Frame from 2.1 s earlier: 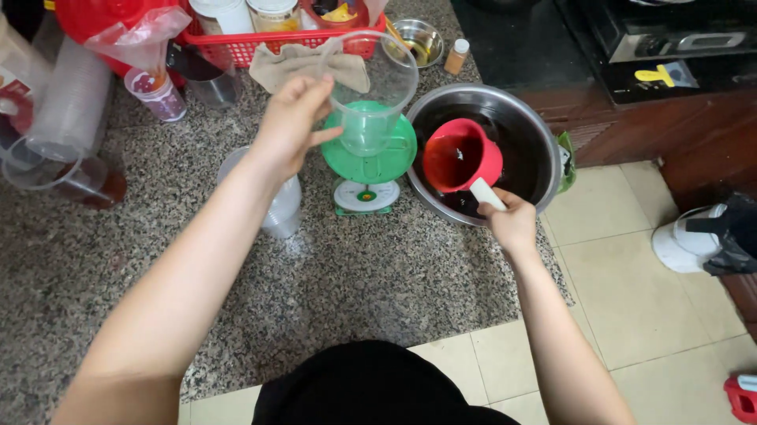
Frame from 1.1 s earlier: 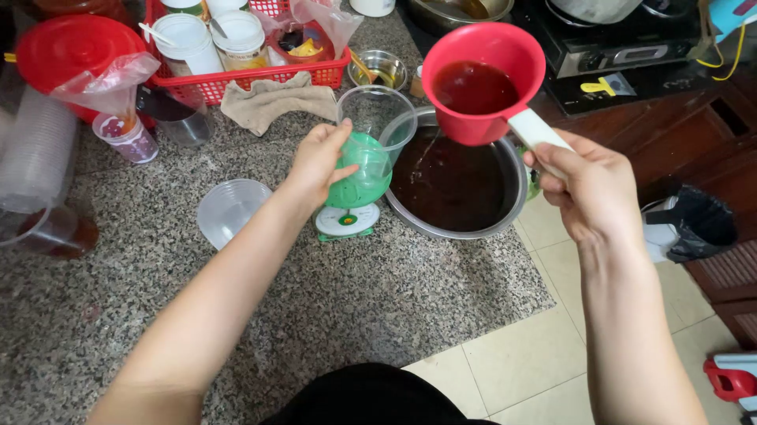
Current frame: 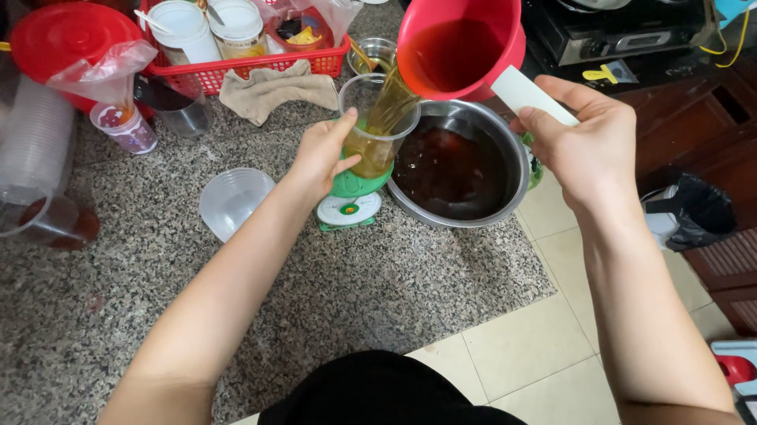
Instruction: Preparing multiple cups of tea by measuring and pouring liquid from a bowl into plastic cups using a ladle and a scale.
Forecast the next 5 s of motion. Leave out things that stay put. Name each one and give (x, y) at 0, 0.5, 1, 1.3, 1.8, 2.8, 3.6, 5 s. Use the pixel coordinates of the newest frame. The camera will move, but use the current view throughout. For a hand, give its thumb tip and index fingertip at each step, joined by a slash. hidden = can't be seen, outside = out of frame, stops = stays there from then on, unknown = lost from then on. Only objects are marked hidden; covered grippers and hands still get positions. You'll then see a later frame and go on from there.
red ladle with white handle: (461, 45) (458, 57) (450, 69) (450, 73) (445, 77) (489, 115) (476, 136) (475, 137)
clear plastic cup: (377, 123) (374, 123) (374, 124) (375, 125) (375, 123) (374, 124) (25, 204) outside
left hand: (350, 111)/(356, 133) (349, 111)/(356, 130) (349, 114)/(354, 131) (348, 115)/(354, 131) (350, 113)/(352, 129) (346, 117)/(347, 125) outside (19, 277)/(54, 278)
right hand: (528, 112)/(537, 85) (524, 116)/(534, 87) (518, 116)/(529, 86) (519, 114)/(529, 84) (518, 114)/(528, 84) (534, 165)/(530, 153) (515, 176)/(509, 166) (519, 179)/(512, 166)

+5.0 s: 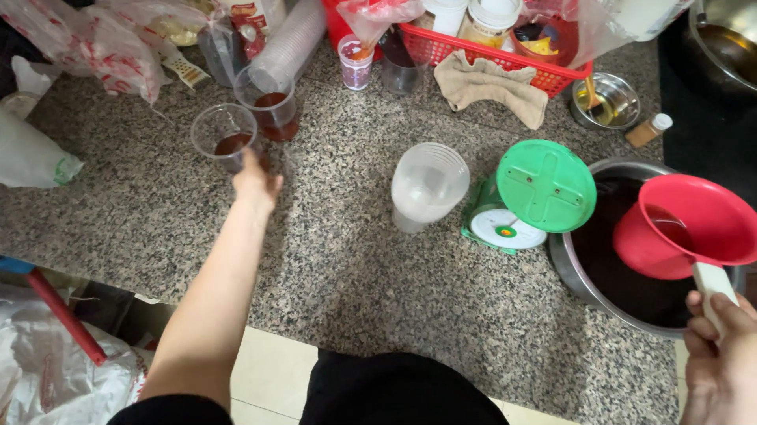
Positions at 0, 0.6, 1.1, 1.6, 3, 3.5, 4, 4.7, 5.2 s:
red ladle with white handle: (686, 228) (707, 223) (713, 223) (718, 219) outside outside outside (728, 105) (708, 186)
clear plastic cup: (231, 139) (245, 147) stops
clear plastic cup: hidden (426, 174) (423, 173) (420, 175) (588, 141) (594, 157) (594, 157) (593, 157) (589, 162)
stack of clear plastic cups: (427, 187) (428, 190) (430, 186) (420, 194) (464, 191) stops
left hand: (244, 147)/(257, 158) (392, 152)/(388, 150) (391, 144)/(381, 145) (389, 151)/(388, 152) (557, 107)/(547, 123) (573, 138)/(557, 151) (568, 139)/(553, 155) (560, 142)/(556, 155) (561, 147)/(548, 158)
right hand: (721, 302)/(717, 282) (740, 302)/(739, 287) (743, 300)/(740, 286) (747, 298)/(746, 283) outside (748, 234)/outside (752, 230)/outside (751, 245)/outside (727, 269)/(751, 247)

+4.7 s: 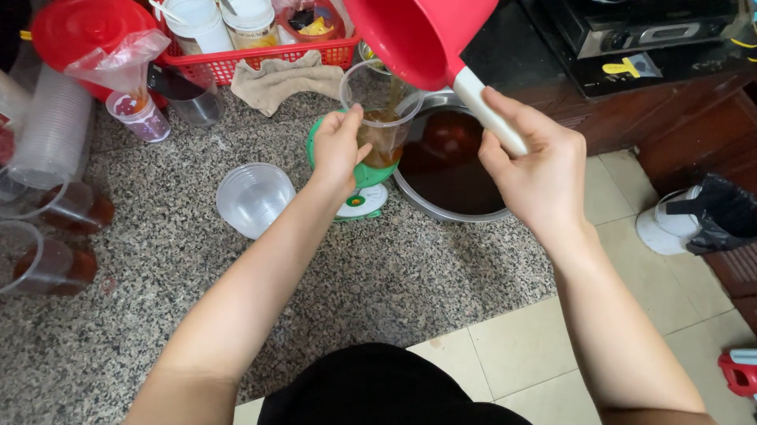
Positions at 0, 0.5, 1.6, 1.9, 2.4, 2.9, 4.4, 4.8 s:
red ladle with white handle: (420, 33) (477, 95) (499, 130) (514, 74) (467, 29) (444, 38) (492, 132) (481, 141)
clear plastic cup: (381, 111) (382, 117) (379, 114) (379, 114) (379, 114) (379, 114) (394, 113) (436, 100)
left hand: (355, 109)/(359, 121) (359, 112)/(356, 126) (235, 178)/(232, 172) (232, 172)/(228, 170) (225, 170)/(222, 166) (230, 170)/(227, 167) (406, 140)/(362, 69) (439, 139)/(419, 52)
right hand: (494, 137)/(494, 93) (518, 154)/(525, 129) (553, 173)/(549, 158) (582, 136)/(577, 108) (547, 103)/(552, 68) (520, 114)/(530, 79) (539, 193)/(537, 172) (521, 205)/(516, 187)

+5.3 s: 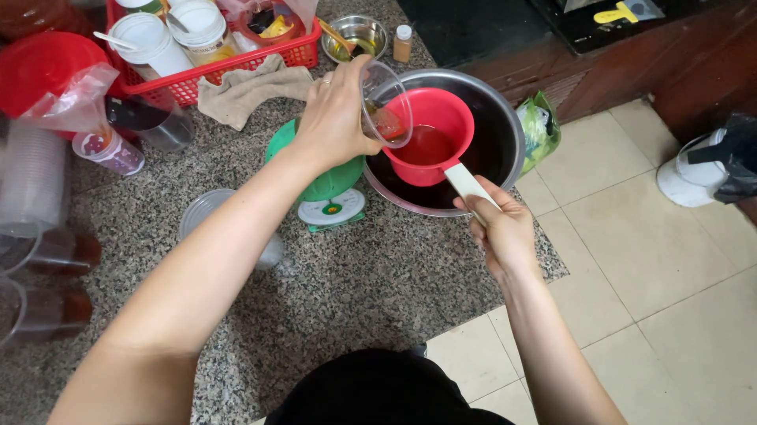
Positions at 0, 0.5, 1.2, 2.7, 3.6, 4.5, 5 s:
red ladle with white handle: (428, 136) (426, 136) (427, 134) (429, 124) (432, 119) hidden hidden
clear plastic cup: (374, 106) (373, 111) (372, 106) (333, 120) (335, 122) outside (13, 389)
left hand: (378, 146)/(366, 55) (373, 145)/(365, 61) (371, 142)/(357, 57) (359, 156)/(274, 96) (298, 113)/(296, 101) outside (12, 409)/outside
right hand: (474, 201)/(473, 179) (471, 203)/(471, 181) (474, 202)/(475, 179) (488, 195)/(487, 168) (489, 192)/(494, 168) unknown

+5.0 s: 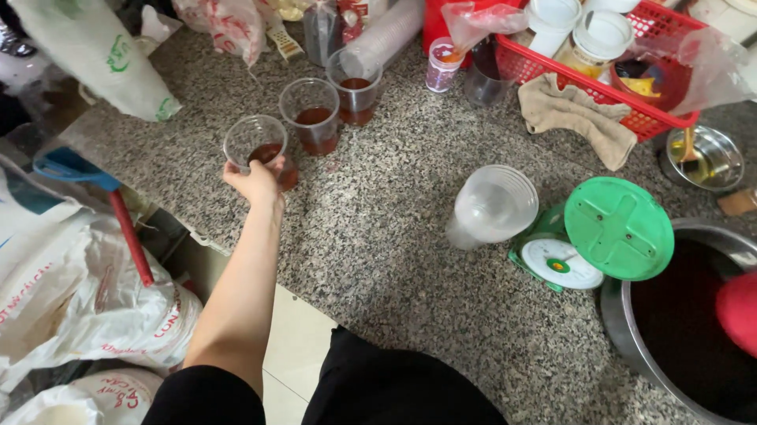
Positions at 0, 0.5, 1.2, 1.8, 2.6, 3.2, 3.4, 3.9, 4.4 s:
clear plastic cup: hidden hidden (485, 202) (480, 207) (590, 157) (679, 220) (676, 220) stops
stack of clear plastic cups: (492, 207) (492, 207) (487, 212) (480, 215) (515, 207) stops
left hand: (251, 164)/(229, 161) (377, 156)/(376, 152) (460, 173)/(456, 176) (455, 174)/(456, 177) (567, 113)/(558, 129) (663, 188)/(647, 203) (658, 189)/(641, 205) (653, 193)/(638, 209) (652, 194)/(638, 211)

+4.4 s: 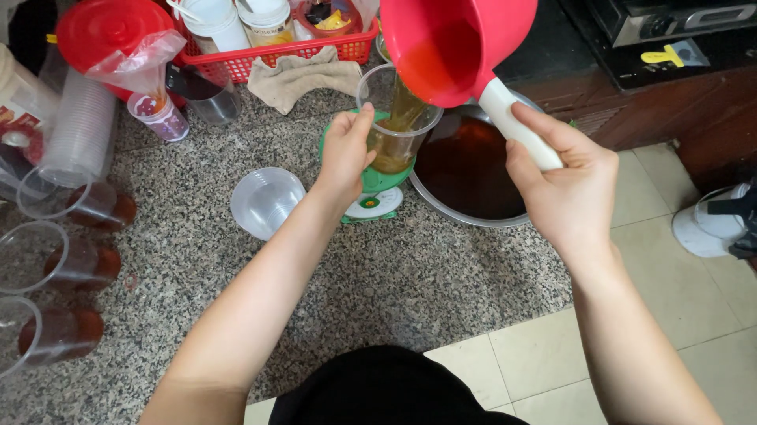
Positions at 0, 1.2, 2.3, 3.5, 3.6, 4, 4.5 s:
red ladle with white handle: (455, 45) (525, 85) (522, 112) (467, 50) (466, 51) (459, 58) (456, 63)
left hand: (364, 107)/(371, 125) (347, 108)/(363, 121) (347, 116)/(360, 128) (355, 116)/(366, 120) stops
right hand: (519, 149)/(522, 109) (547, 156)/(555, 130) (564, 161)/(570, 143) (531, 117)/(539, 88) (529, 119)/(536, 90) (526, 120)/(532, 89) (532, 114)/(542, 85)

